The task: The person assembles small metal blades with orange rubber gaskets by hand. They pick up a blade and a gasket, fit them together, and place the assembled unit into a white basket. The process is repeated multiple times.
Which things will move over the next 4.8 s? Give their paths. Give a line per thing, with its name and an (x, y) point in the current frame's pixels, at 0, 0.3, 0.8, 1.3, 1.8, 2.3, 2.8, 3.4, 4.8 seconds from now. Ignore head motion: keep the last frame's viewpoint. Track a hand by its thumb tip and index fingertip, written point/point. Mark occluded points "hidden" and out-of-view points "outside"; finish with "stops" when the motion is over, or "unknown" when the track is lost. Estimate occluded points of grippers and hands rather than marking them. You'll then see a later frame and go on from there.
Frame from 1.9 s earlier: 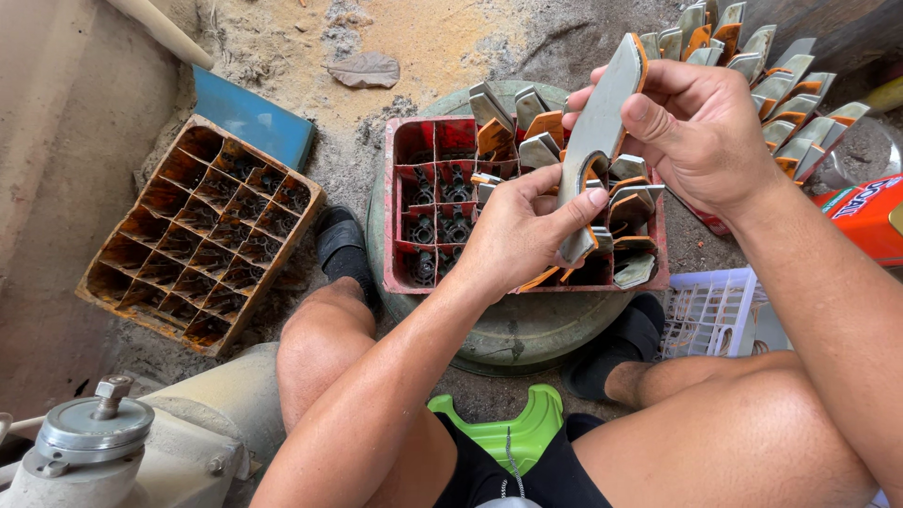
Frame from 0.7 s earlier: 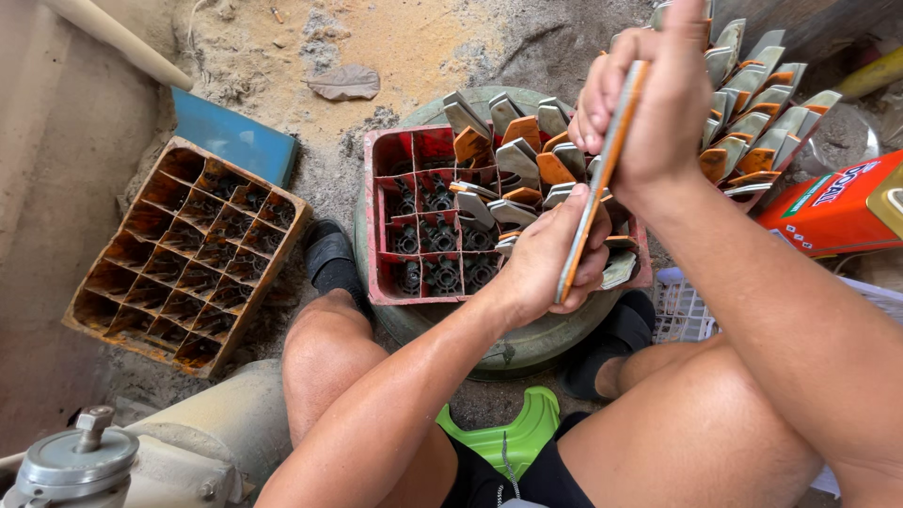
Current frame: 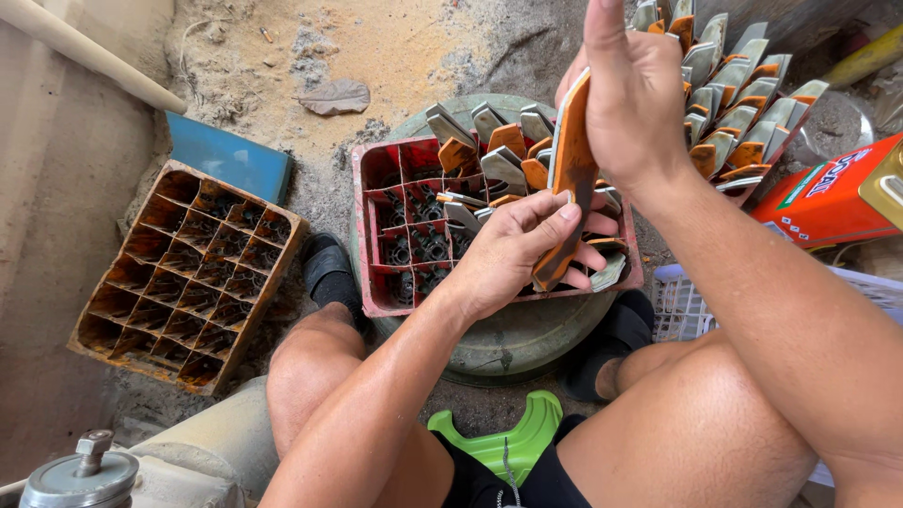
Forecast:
grey blade with orange gasket: (569, 176) (553, 166) (574, 144) (582, 132) (575, 157) (573, 125) (497, 128) (313, 144) (472, 164)
grey notched blade: hidden hidden hidden hidden hidden hidden hidden (460, 223) (552, 165)
left hand: (572, 209)/(602, 207) (557, 196)/(570, 176) (560, 201)/(581, 190) (560, 187)/(563, 189) (543, 177)/(573, 242) (548, 184)/(539, 178) (488, 175)/(443, 135) (316, 147)/(322, 131) (469, 181)/(480, 161)
right hand: (616, 13)/(568, 111) (546, 126)/(531, 89) (589, 87)/(554, 69) (655, 66)/(585, 71) outside/(587, 114) outside/(631, 84) (558, 15)/(530, 93) (468, 223)/(480, 215) (522, 131)/(511, 69)

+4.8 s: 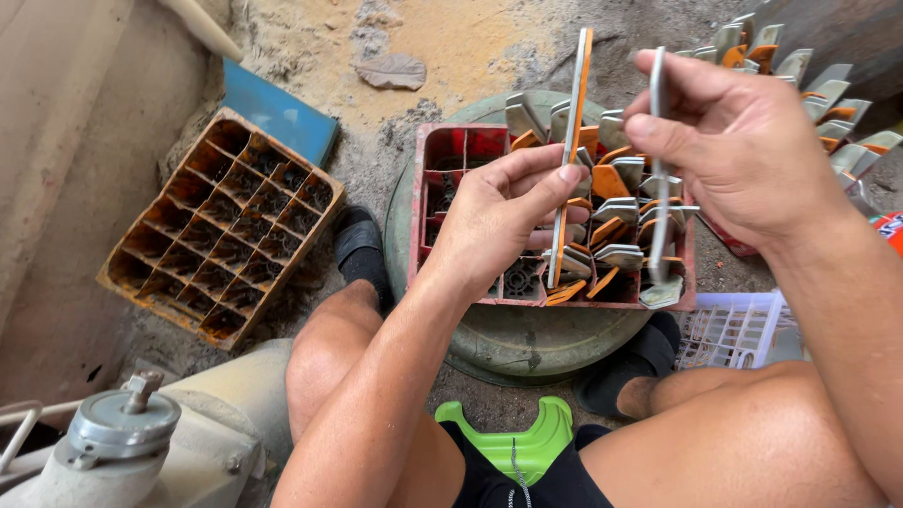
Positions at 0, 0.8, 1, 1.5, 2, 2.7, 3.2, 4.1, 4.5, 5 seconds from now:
grey blade with orange gasket: (570, 152) (606, 162) (606, 163) (604, 165) (607, 170) (609, 172) (606, 188) (613, 169) (614, 170) (599, 165)
grey notched blade: (659, 167) (618, 171) (618, 170) (616, 171) (618, 176) (619, 177) (615, 190) (629, 175) (626, 177) (607, 168)
left hand: (570, 170)/(573, 150) (601, 191)/(596, 162) (600, 193)/(595, 164) (600, 195)/(596, 165) (604, 201)/(602, 171) (611, 203)/(610, 178) (608, 211)/(607, 206) (621, 206)/(616, 190) (617, 227)/(618, 224) (594, 190)/(607, 209)
right hand: (639, 126)/(633, 58) (623, 132)/(610, 87) (623, 130)/(606, 92) (621, 130)/(603, 89) (626, 123)/(605, 91) (629, 118)/(611, 89) (621, 196)/(624, 82) (636, 139)/(608, 104) (632, 139)/(613, 104) (623, 121)/(592, 102)

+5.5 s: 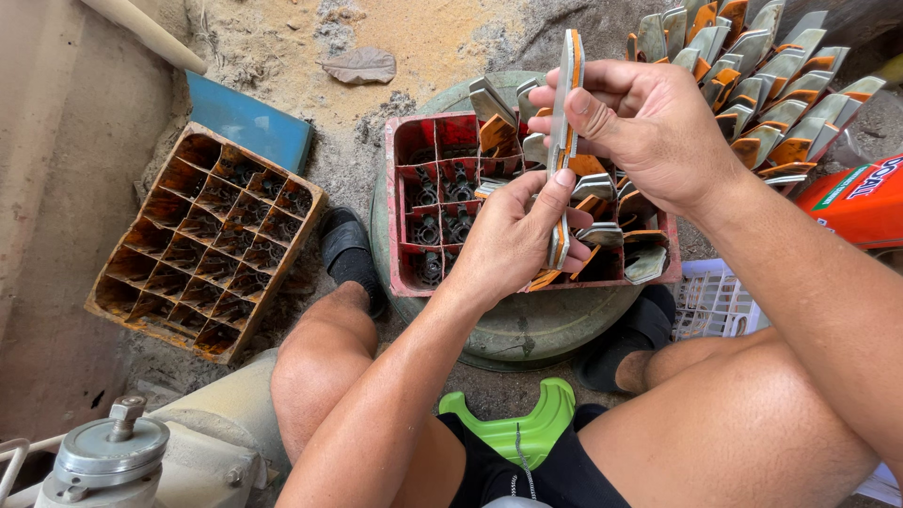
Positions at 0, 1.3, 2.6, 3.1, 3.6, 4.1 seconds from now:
grey blade with orange gasket: (563, 144) (569, 173) (591, 182) (598, 180) (601, 164) (620, 168)
grey notched blade: (571, 147) (578, 173) (597, 184) (604, 182) (612, 169) (632, 174)
left hand: (563, 174)/(581, 189) (573, 195)/(592, 227) (603, 225)/(600, 219) (602, 218)/(608, 220) (561, 171)/(583, 232) (570, 172)/(597, 221)
right hand: (574, 101)/(548, 84) (580, 187)/(566, 64) (588, 58)/(591, 89) (597, 56)/(612, 93) outside/(606, 69) outside/(647, 118)

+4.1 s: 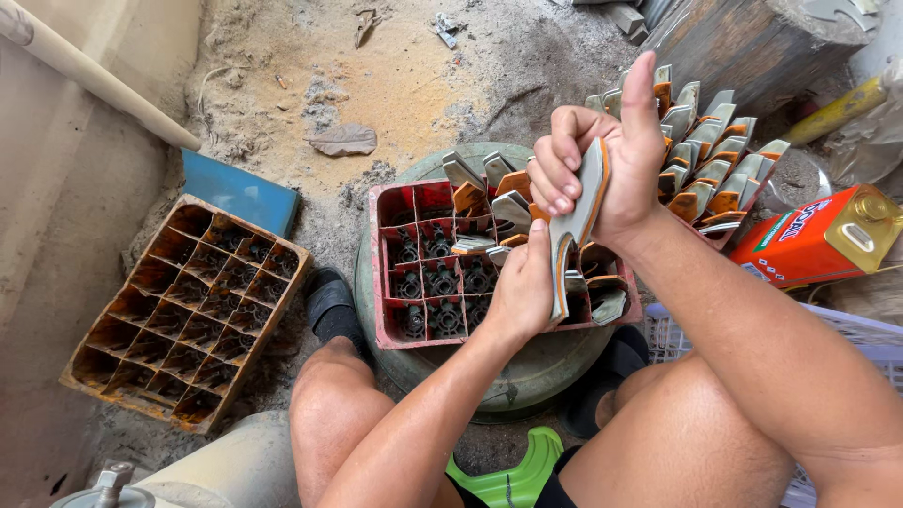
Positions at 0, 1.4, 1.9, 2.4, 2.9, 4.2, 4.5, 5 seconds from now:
grey blade with orange gasket: (577, 214) (559, 199) (677, 220) (716, 385) (681, 373) hidden hidden hidden
grey notched blade: (588, 219) (567, 207) (686, 222) (714, 387) (679, 375) hidden hidden hidden
grey blade with orange gasket: (473, 246) (473, 246) (473, 246) (473, 246) (473, 246) (473, 246) (473, 246) (430, 248)
left hand: (537, 219)/(567, 261) (517, 208)/(557, 246) (595, 276)/(599, 290) (388, 295)/(364, 288) (375, 297)/(354, 292) (457, 321)/(438, 316) (422, 284)/(423, 282) (425, 254)/(427, 248)
right hand: (657, 62)/(591, 174) (553, 203)/(535, 150) (684, 275)/(710, 163) (712, 400)/(740, 393) (682, 392)/(697, 386) (758, 299)/(770, 298) (611, 219)/(613, 207) (456, 257)/(445, 245)

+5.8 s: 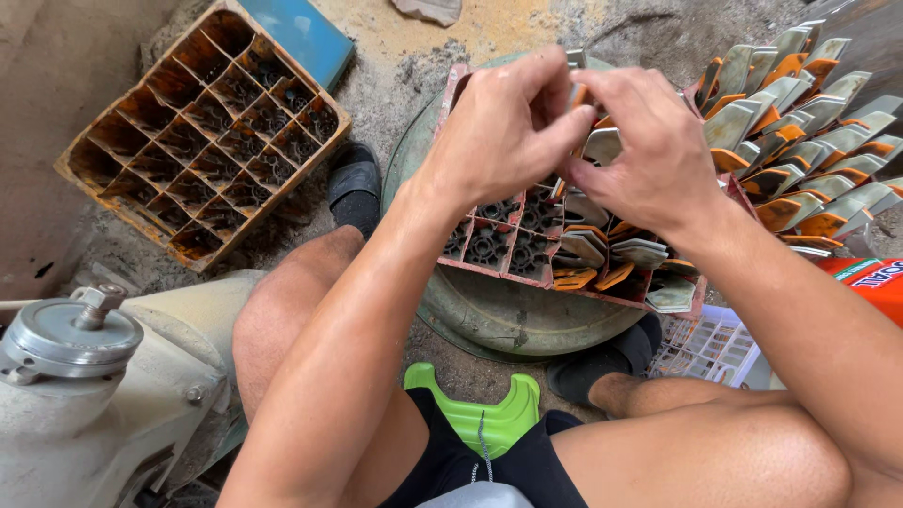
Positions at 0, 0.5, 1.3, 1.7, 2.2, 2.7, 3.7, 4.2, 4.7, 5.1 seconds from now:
grey blade with orange gasket: (576, 120) (669, 151) (723, 150) (708, 149) (697, 162) (689, 175) (707, 150) (725, 146) (705, 172) (472, 27)
grey notched blade: hidden hidden (606, 148) (606, 148) (606, 148) (606, 148) (606, 148) (606, 148) (606, 148) (574, 143)
left hand: (586, 114)/(550, 111) (665, 209)/(667, 185) (704, 242)/(704, 212) (697, 208)/(705, 202) (687, 216)/(699, 191) (683, 224)/(696, 182) (711, 247)/(702, 197) (662, 144)/(683, 192) (686, 161)/(681, 219) (467, 41)/(505, 59)
right hand: (566, 156)/(579, 86) (676, 204)/(788, 4) (724, 185)/(846, 31) (793, 134)/(804, 24) (791, 156)/(760, 82) (820, 110)/(789, 51) (788, 115)/(786, 33) outside/(835, 68) outside/(773, 123) (581, 151)/(590, 130)

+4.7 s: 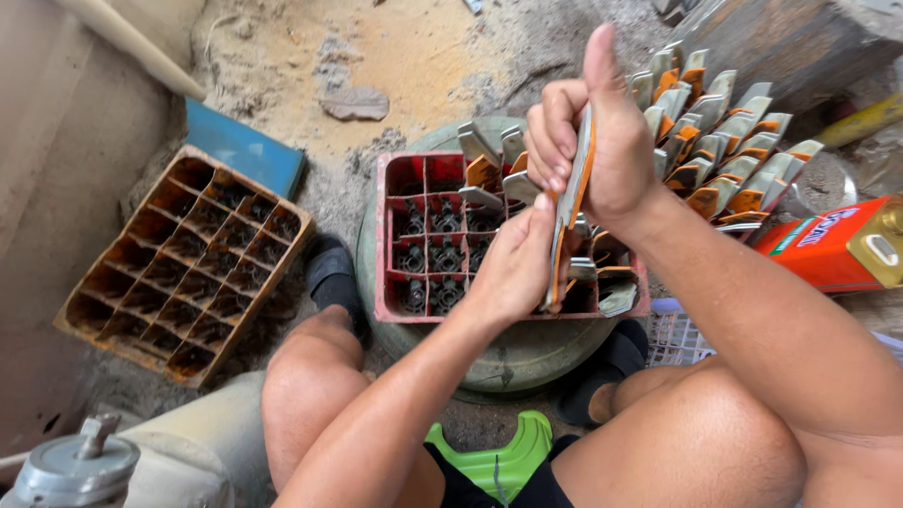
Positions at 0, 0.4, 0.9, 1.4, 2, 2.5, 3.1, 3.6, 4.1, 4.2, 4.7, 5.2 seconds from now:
grey blade with orange gasket: (571, 200) (344, 135) (386, 136) (512, 171) (522, 180) (518, 182) (521, 194) (530, 200) (577, 196) (567, 209) (554, 216) (563, 225)
grey notched blade: (481, 199) (474, 197) (526, 155) (531, 179) (532, 186) (528, 188) (528, 197) (537, 201) (590, 200) (581, 213) (562, 218) (575, 229)
left hand: (546, 198)/(562, 244) (335, 151)/(374, 154) (397, 165)/(405, 142) (513, 197)/(522, 179) (525, 201)/(532, 184) (524, 204)/(530, 181) (533, 217)/(540, 186) (540, 248)/(537, 188) (542, 206)/(568, 225) (517, 202)/(566, 242) (534, 200)/(553, 262) (531, 209)/(554, 269)
right hand: (624, 43)/(583, 159) (485, 202)/(488, 183) (502, 106)/(505, 82) (530, 166)/(519, 98) (525, 168)/(514, 114) (521, 170)/(511, 113) (527, 214)/(523, 81) (530, 211)/(525, 88) (634, 31)/(589, 146) (620, 46)/(580, 159) (563, 75)/(553, 165) (644, 58)/(576, 155)

